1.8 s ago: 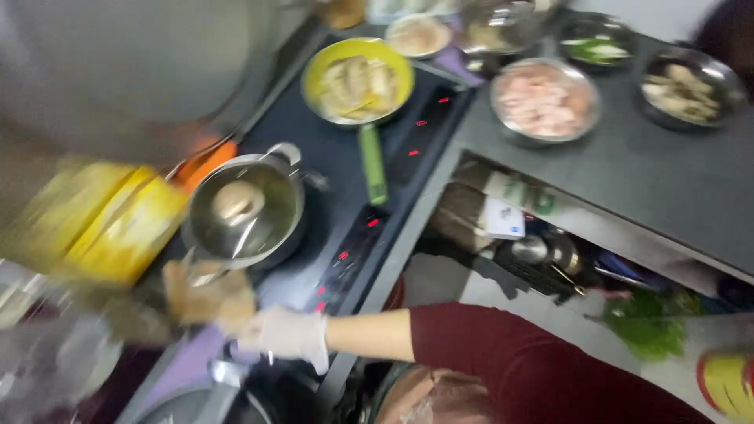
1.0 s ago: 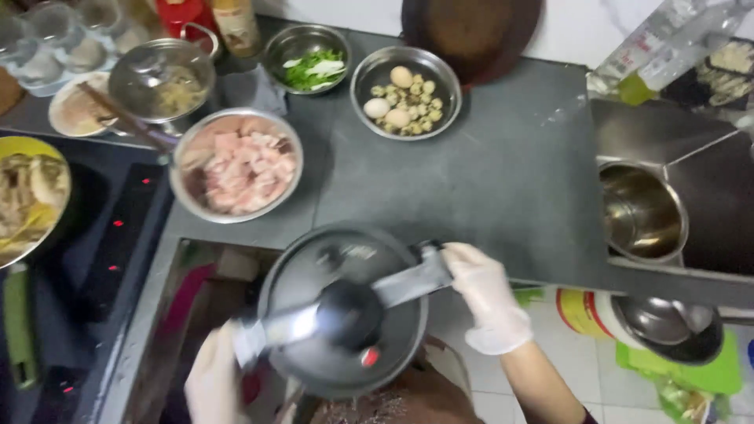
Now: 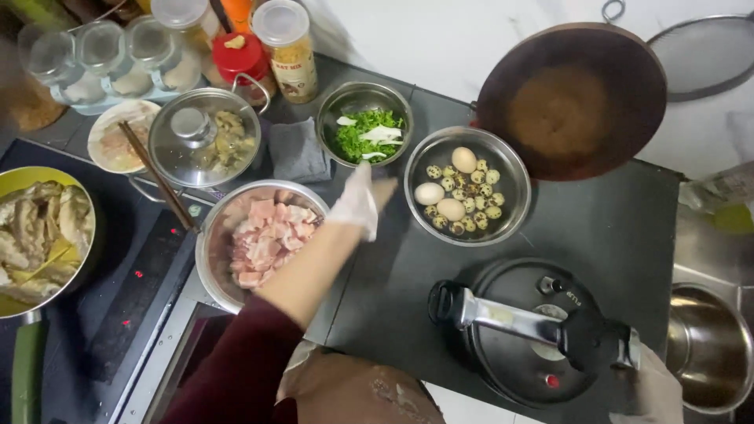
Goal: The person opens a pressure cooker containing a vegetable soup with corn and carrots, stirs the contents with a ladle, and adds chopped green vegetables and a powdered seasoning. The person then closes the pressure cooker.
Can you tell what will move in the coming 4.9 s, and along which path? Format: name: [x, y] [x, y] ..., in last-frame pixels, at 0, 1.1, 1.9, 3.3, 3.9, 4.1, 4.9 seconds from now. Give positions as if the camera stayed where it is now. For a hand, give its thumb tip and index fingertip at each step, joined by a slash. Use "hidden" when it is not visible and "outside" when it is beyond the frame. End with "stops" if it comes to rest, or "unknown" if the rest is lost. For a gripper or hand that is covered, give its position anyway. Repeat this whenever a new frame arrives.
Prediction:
pressure cooker pot with side handles: [530, 336] [527, 329] [535, 321] [498, 282] [492, 288] stops
black pressure cooker lid with locking bar and knob: [543, 333] [535, 326] [539, 318] [512, 272] [494, 307] [495, 307] [504, 286]
steel bowl of chicken and quail eggs: [468, 186] [420, 185] [394, 181] stops
left hand: [358, 184]/[391, 190] [365, 178]/[360, 179] [441, 315]/[440, 318] [410, 288]/[412, 289] [411, 286]/[411, 289] [411, 286]/[412, 292] [410, 283]/[413, 286]
right hand: [607, 400]/[624, 331] [626, 345]/[619, 333] [620, 330]/[612, 291] [540, 296]/[504, 260] [545, 299]/[517, 248] [537, 279]/[522, 255] [500, 232]/[510, 223]

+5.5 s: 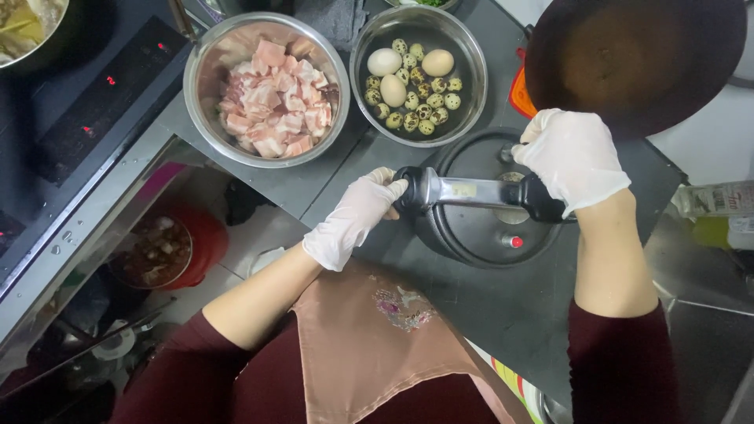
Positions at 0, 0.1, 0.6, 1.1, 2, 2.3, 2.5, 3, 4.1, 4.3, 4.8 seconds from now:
pressure cooker pot with side handles: [487, 201] [486, 201] [483, 202] [482, 204] [485, 196] [493, 200] [493, 200] [489, 199] [538, 205] stops
black pressure cooker lid with locking bar and knob: [502, 197] [501, 197] [503, 198] [512, 195] [633, 202] [719, 219] [715, 223] [604, 213] [573, 203] stops
left hand: [402, 183]/[403, 186] [402, 183]/[403, 186] [404, 185]/[398, 186] [402, 187]/[402, 191] [404, 184]/[397, 181] [406, 184]/[402, 186] [406, 186]/[401, 181] [402, 183]/[396, 179] [445, 154]/[447, 142] [543, 124]/[556, 106] [624, 128]/[631, 125]
right hand: [517, 146]/[532, 153] [514, 147]/[527, 150] [467, 172]/[473, 142] [548, 189]/[550, 150] [648, 243]/[657, 214] outside outside [656, 209]/[668, 193] outside outside unknown

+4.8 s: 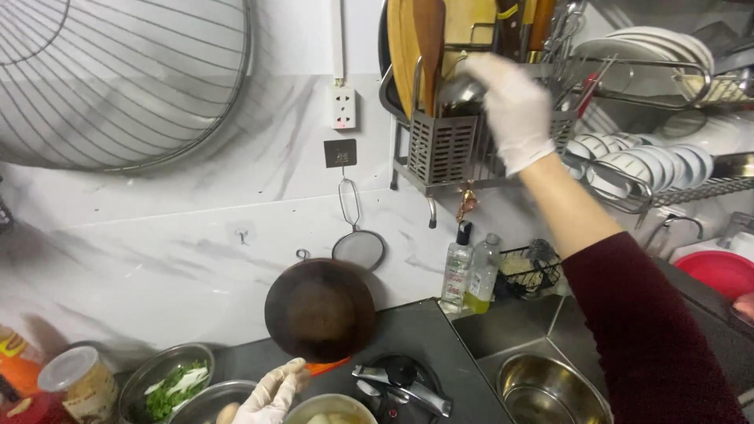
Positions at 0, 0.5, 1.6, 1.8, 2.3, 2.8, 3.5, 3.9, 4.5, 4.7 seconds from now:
pressure cooker pot with side handles: [330, 413] [330, 413] [330, 413] outside stops
steel ladle: [469, 90] [405, 405] outside [331, 423] outside [322, 423] outside outside outside outside
left hand: [296, 374]/[304, 365] outside/[329, 414] outside outside outside outside stops
right hand: [493, 72]/[465, 63] [423, 349]/[405, 344] [365, 402]/[362, 418] [364, 398]/[362, 416] [363, 407]/[361, 422] [357, 404]/[355, 416] [341, 412]/outside [359, 415]/outside outside outside

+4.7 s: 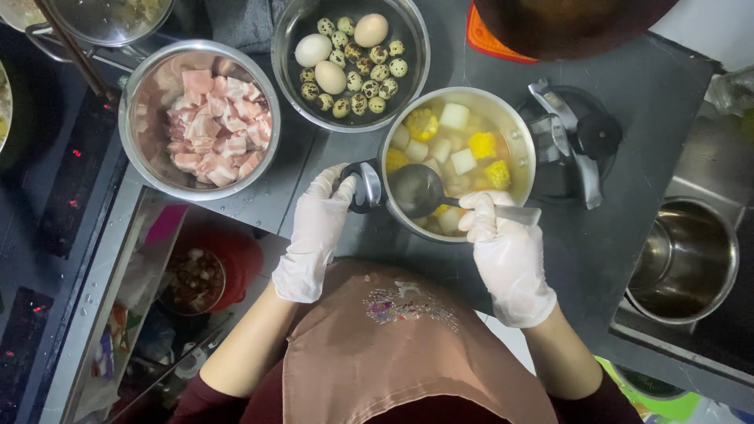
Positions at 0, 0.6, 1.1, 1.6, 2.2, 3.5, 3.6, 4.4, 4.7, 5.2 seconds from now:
steel ladle: [419, 192] [414, 187] [449, 172] outside outside [479, 190] [479, 189] [482, 175] [491, 161] [495, 157]
left hand: [354, 179]/[347, 167] [354, 178]/[347, 166] [352, 177]/[347, 166] [350, 178]/[345, 167] [346, 174]/[335, 163] [383, 235]/[381, 234] stops
right hand: [484, 195]/[465, 209] [466, 185]/[458, 197] [562, 207]/[530, 206] outside [747, 341]/outside [504, 217]/[498, 218] [503, 217]/[497, 218] [509, 208]/[501, 207] [523, 193]/[510, 194] [551, 171]/[529, 178]

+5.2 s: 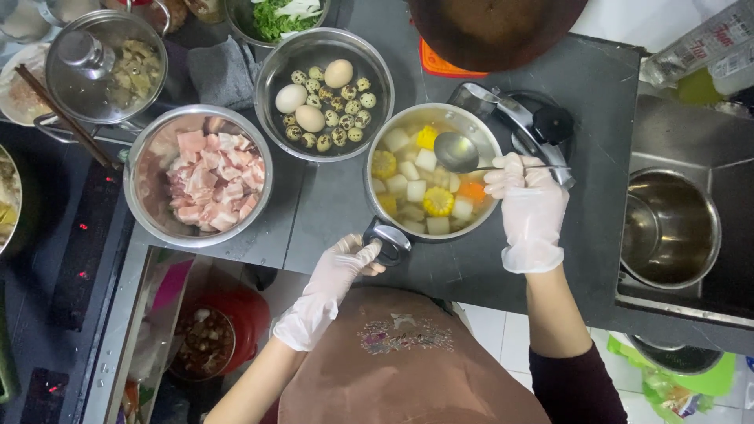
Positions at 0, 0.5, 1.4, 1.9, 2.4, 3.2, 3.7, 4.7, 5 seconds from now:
steel ladle: [459, 154] [455, 146] [437, 145] [436, 143] [430, 142] [413, 155] [453, 178] [459, 183] [458, 183]
left hand: [377, 244]/[375, 247] [378, 242]/[377, 246] [361, 229]/[361, 229] [354, 220]/[355, 217] [344, 202]/[347, 201] [343, 195]/[346, 193] [339, 187]/[343, 185] [337, 184]/[342, 181] [336, 183]/[339, 179]
right hand: [509, 156]/[493, 166] [501, 150]/[487, 157] [474, 151]/[466, 160] [476, 162]/[473, 167] [473, 154]/[465, 163] [479, 172]/[463, 172] [543, 187]/[521, 196] [520, 143]/[512, 168] [517, 147]/[508, 172]

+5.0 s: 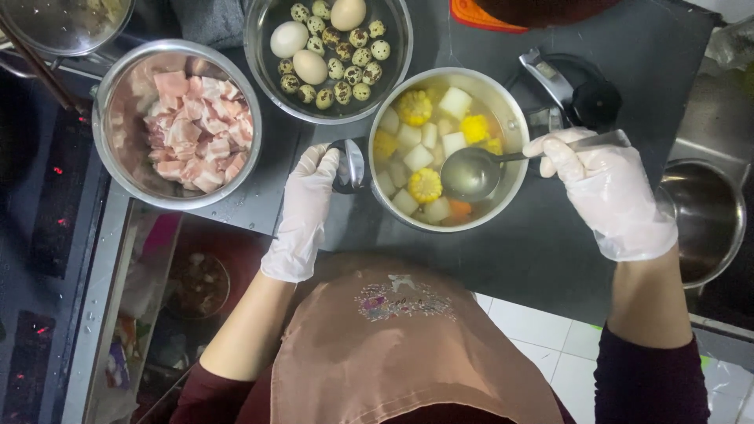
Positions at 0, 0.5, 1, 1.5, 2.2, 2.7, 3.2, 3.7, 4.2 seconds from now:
pressure cooker pot with side handles: [448, 150] [448, 151] [435, 148] [426, 137] [443, 148] stops
steel ladle: [474, 173] [465, 190] [744, 195] outside [480, 188] [474, 156] [461, 145] [468, 131] [463, 125]
right hand: [552, 141]/[534, 168] [588, 164]/[551, 174] outside outside [585, 198]/[558, 205] [525, 163]/[516, 174] [515, 149]/[505, 157] [521, 143]/[511, 148] [516, 136]/[507, 141]

